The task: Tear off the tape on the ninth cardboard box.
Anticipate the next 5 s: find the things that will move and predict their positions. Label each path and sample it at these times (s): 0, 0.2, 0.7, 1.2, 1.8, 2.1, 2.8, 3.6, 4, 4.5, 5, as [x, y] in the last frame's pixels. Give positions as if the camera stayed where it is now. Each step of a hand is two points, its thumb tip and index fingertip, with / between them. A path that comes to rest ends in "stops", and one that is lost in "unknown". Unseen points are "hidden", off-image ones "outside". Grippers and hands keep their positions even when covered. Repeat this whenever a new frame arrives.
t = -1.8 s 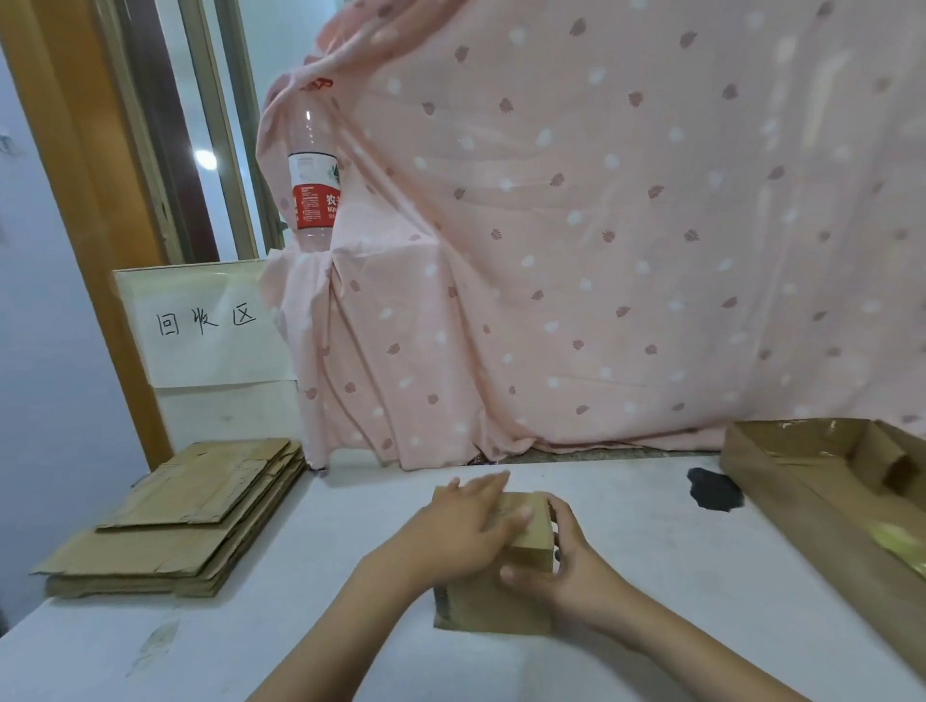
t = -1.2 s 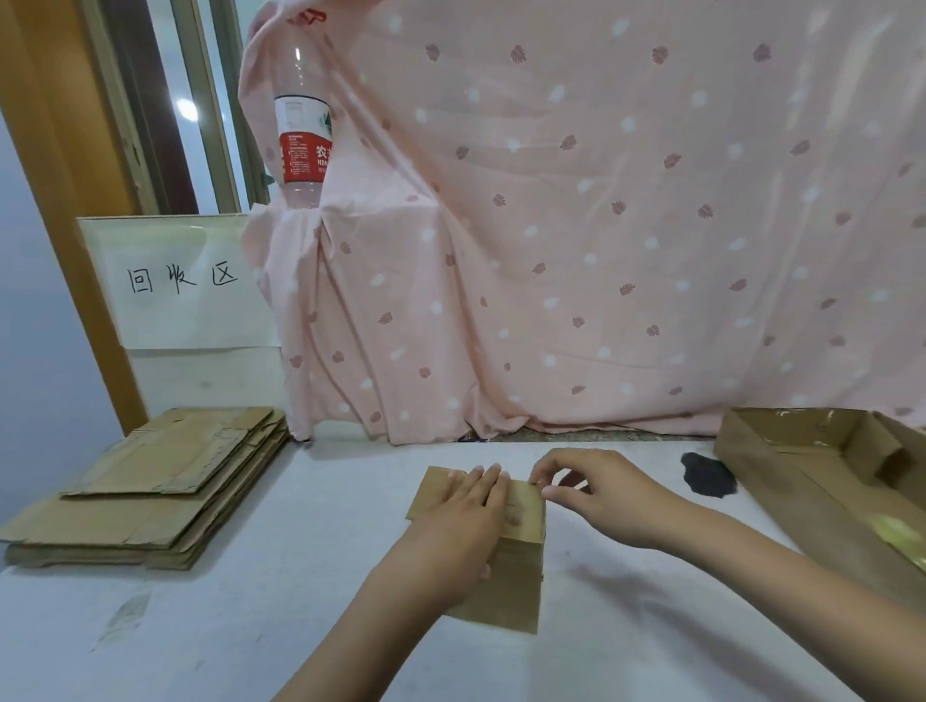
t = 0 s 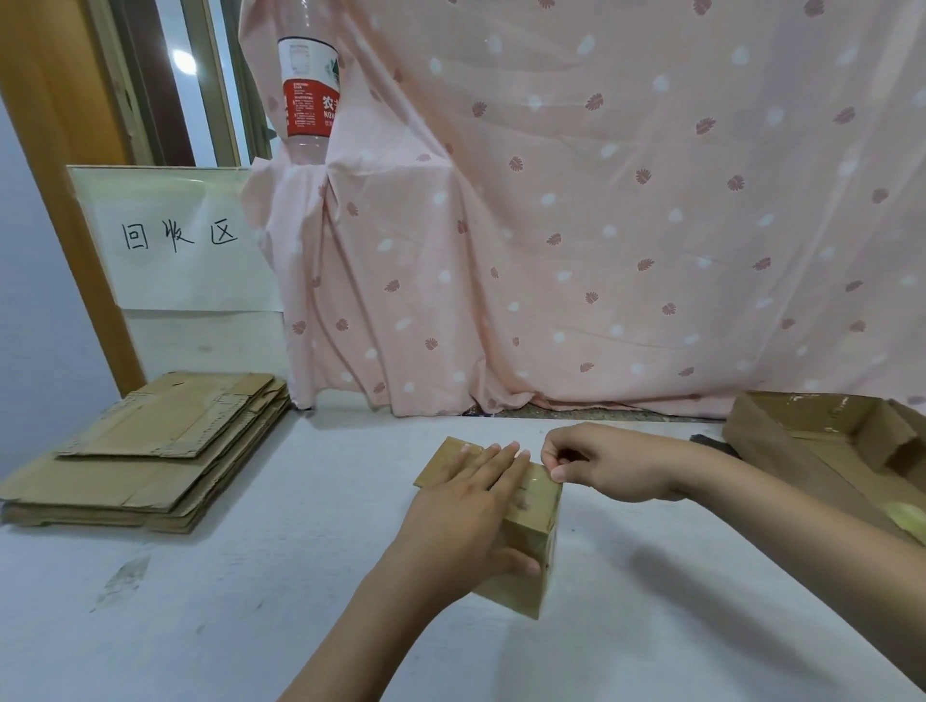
crumpled piece of clear tape: [541, 489] [541, 489] [541, 486] [542, 485] [542, 477] [546, 482] [554, 490] [547, 506] [584, 491] [581, 482] [549, 454]
left hand: [549, 550]/[533, 434] [549, 555]/[537, 437] [549, 549]/[535, 432] [547, 553]/[538, 435] [539, 545]/[530, 430] [548, 548]/[542, 436] [555, 536]/[536, 431] [539, 517]/[533, 429] [556, 548]/[536, 432] [542, 549]/[539, 446] [540, 548]/[537, 444]
right hand: [550, 470]/[554, 479] [552, 471]/[551, 477] [553, 470]/[553, 481] [556, 481]/[537, 454] [562, 478]/[551, 475] [550, 505]/[530, 498] [544, 508]/[535, 477] [537, 531]/[553, 534] [581, 517]/[634, 521] [604, 466]/[623, 458] [553, 489]/[538, 439]

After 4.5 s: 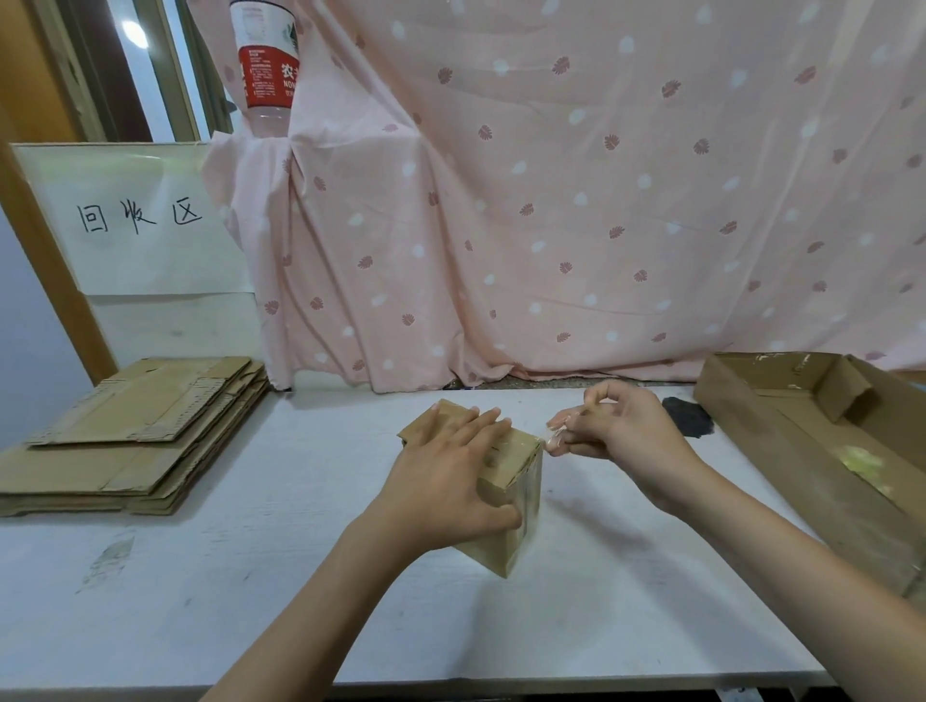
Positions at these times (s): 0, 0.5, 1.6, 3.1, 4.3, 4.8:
small cardboard box: [477, 486] [477, 487] [474, 484] [484, 481] [557, 483] [661, 477]
crumpled piece of clear tape: [553, 441] [521, 417] [539, 408] [528, 418] [669, 393] [902, 439]
left hand: [516, 505]/[513, 411] [514, 505]/[510, 409] [520, 499]/[493, 396] [529, 503]/[508, 401] [572, 502]/[585, 400] [688, 499]/[689, 398]
right hand: [574, 426]/[591, 416] [526, 450]/[510, 403] [553, 422]/[539, 399] [529, 403]/[529, 414] [675, 393]/[666, 403] outside/[910, 431]

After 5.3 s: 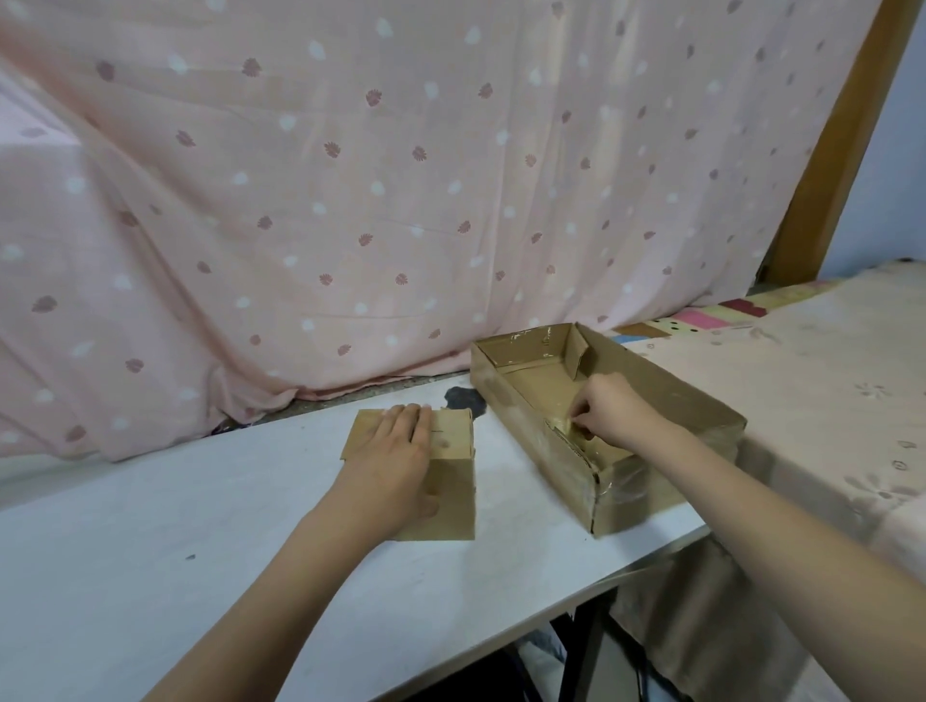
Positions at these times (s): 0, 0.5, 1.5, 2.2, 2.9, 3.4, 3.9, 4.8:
small cardboard box: [414, 473] [413, 473] [407, 475] [349, 440] [244, 547] [228, 580] [223, 581] [237, 576]
crumpled piece of clear tape: [570, 424] [555, 425] [531, 428] hidden hidden hidden hidden hidden
strip of clear tape with brown paper residue: hidden hidden hidden hidden [279, 496] [282, 527] [279, 526] [289, 524]
left hand: [441, 485]/[428, 390] [440, 486]/[425, 393] [432, 489]/[419, 394] [348, 437]/[335, 354] [238, 570]/[274, 432] [284, 602]/[268, 455] [296, 601]/[261, 449] [305, 604]/[285, 451]
right hand: [586, 418]/[572, 427] [565, 422]/[570, 382] [553, 449]/[537, 419] [363, 433]/[395, 376] [277, 467]/[270, 463] [289, 503]/[294, 505] [275, 494]/[265, 485] [313, 487]/[302, 496]

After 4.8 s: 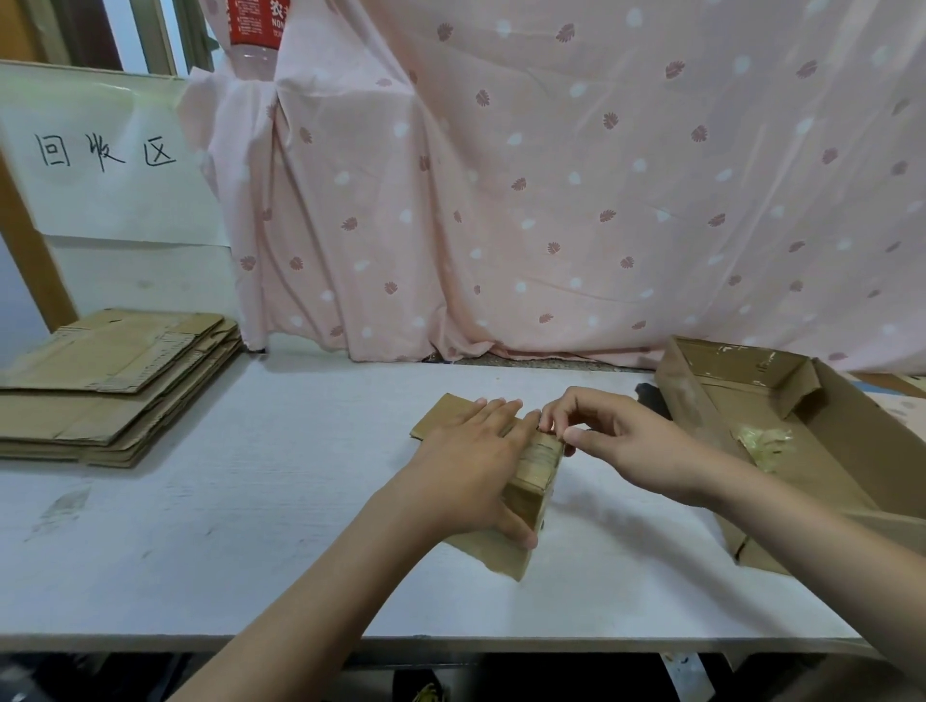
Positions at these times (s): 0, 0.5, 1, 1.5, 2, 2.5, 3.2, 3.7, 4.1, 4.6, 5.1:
strip of clear tape with brown paper residue: [540, 457] [540, 458] [539, 456] [543, 457] [541, 459] [537, 455] [535, 466] [529, 454] [517, 462] [541, 479] [576, 467]
left hand: [544, 530]/[544, 394] [544, 528]/[539, 388] [548, 523]/[536, 388] [547, 526]/[536, 390] [546, 526]/[533, 390] [549, 512]/[516, 383] [547, 520]/[530, 387] [544, 515]/[527, 381] [529, 513]/[539, 381] [524, 522]/[541, 389] [526, 527]/[545, 400]
right hand: [566, 433]/[560, 437] [556, 436]/[557, 442] [553, 443]/[528, 434] [573, 452]/[570, 455] [559, 469]/[563, 474] [538, 494]/[549, 478] [537, 483]/[542, 477] [539, 477]/[525, 450] [531, 471]/[515, 473] [552, 489]/[543, 501] [583, 485]/[614, 501]

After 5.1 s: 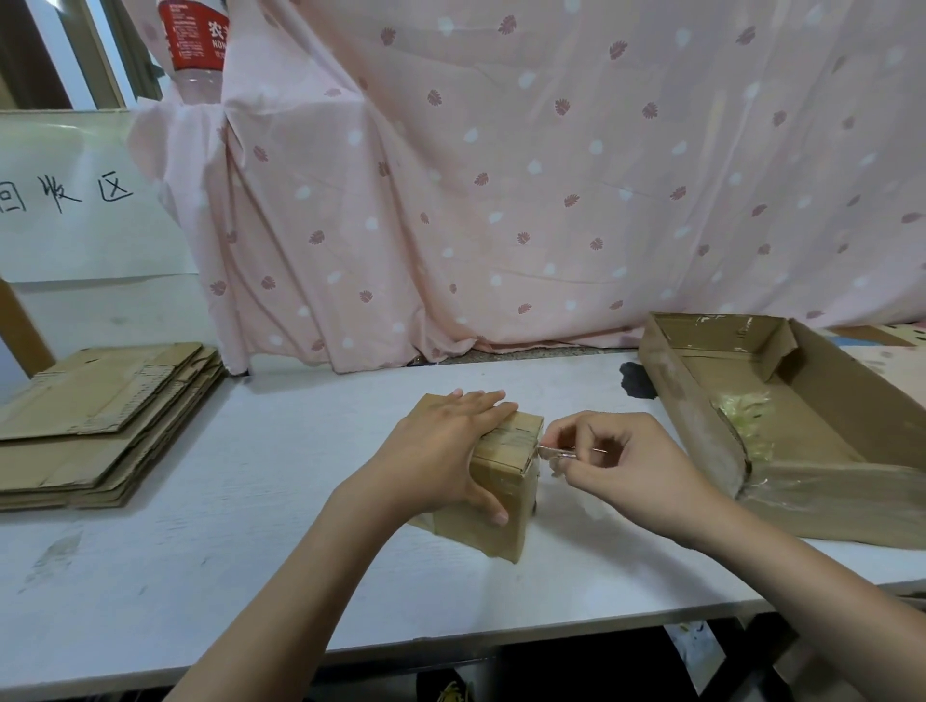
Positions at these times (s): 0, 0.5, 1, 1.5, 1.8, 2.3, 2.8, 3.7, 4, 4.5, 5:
small cardboard box: [475, 475] [473, 477] [472, 474] [474, 472] [471, 473] [471, 472] [472, 471] [469, 467] [445, 455] [480, 452] [508, 447]
strip of clear tape with brown paper residue: [556, 453] [554, 394] [522, 415] [530, 404] [534, 409] [535, 418] [544, 421] [564, 429] [596, 390] [695, 373] [743, 413]
left hand: [514, 518]/[522, 391] [504, 518]/[520, 390] [494, 512]/[511, 399] [539, 482]/[496, 381] [534, 482]/[494, 383] [536, 485]/[494, 385] [537, 486]/[493, 384] [539, 484]/[487, 382] [513, 481]/[463, 376] [508, 479]/[502, 372] [544, 468]/[535, 365]
right hand: [566, 470]/[593, 482] [559, 397]/[548, 374] [535, 425]/[509, 406] [545, 408]/[530, 399] [540, 400]/[526, 407] [534, 405]/[523, 418] [550, 413]/[541, 422] [578, 429]/[574, 402] [621, 382]/[624, 353] [718, 362]/[697, 361] [755, 400]/[742, 380]

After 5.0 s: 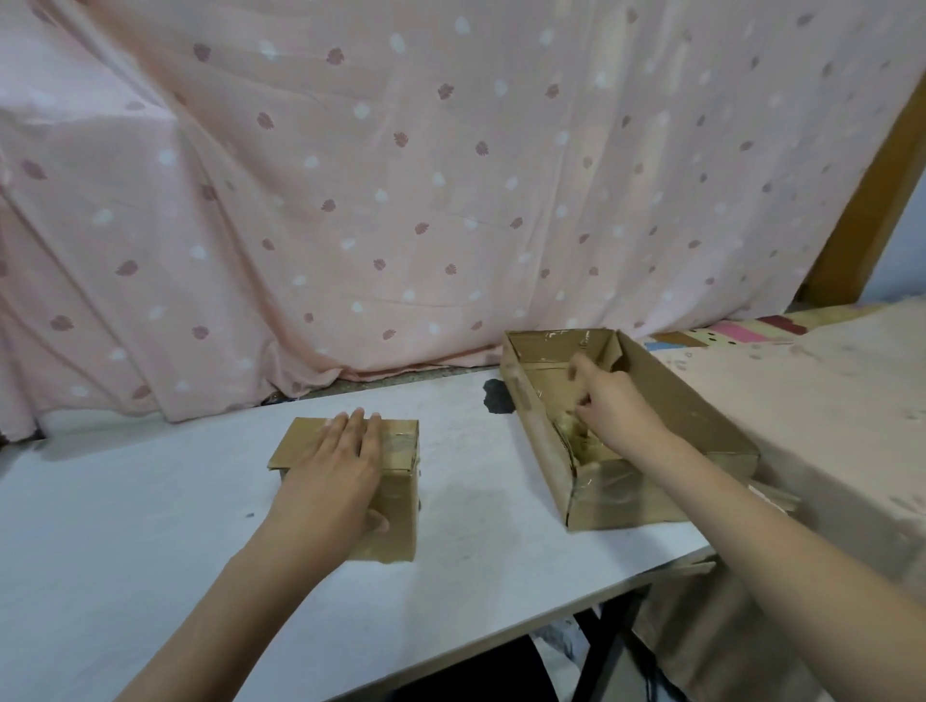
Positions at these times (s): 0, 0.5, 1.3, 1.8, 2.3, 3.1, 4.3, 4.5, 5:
strip of clear tape with brown paper residue: [573, 421] [571, 432] [555, 431] hidden hidden hidden hidden hidden hidden
left hand: [392, 502]/[376, 397] [397, 503]/[377, 397] [398, 501]/[376, 397] [404, 502]/[381, 396] [381, 559]/[354, 453] [380, 541]/[334, 444] [386, 497]/[333, 408] [388, 498]/[332, 408] [374, 549]/[323, 460]
right hand: [582, 408]/[569, 391] [564, 422]/[563, 425] [562, 418]/[550, 359] [551, 375]/[552, 386] [383, 462]/[368, 442] [384, 451]/[385, 458] [394, 440]/[398, 443] [395, 437]/[394, 445] [392, 433]/[409, 435]

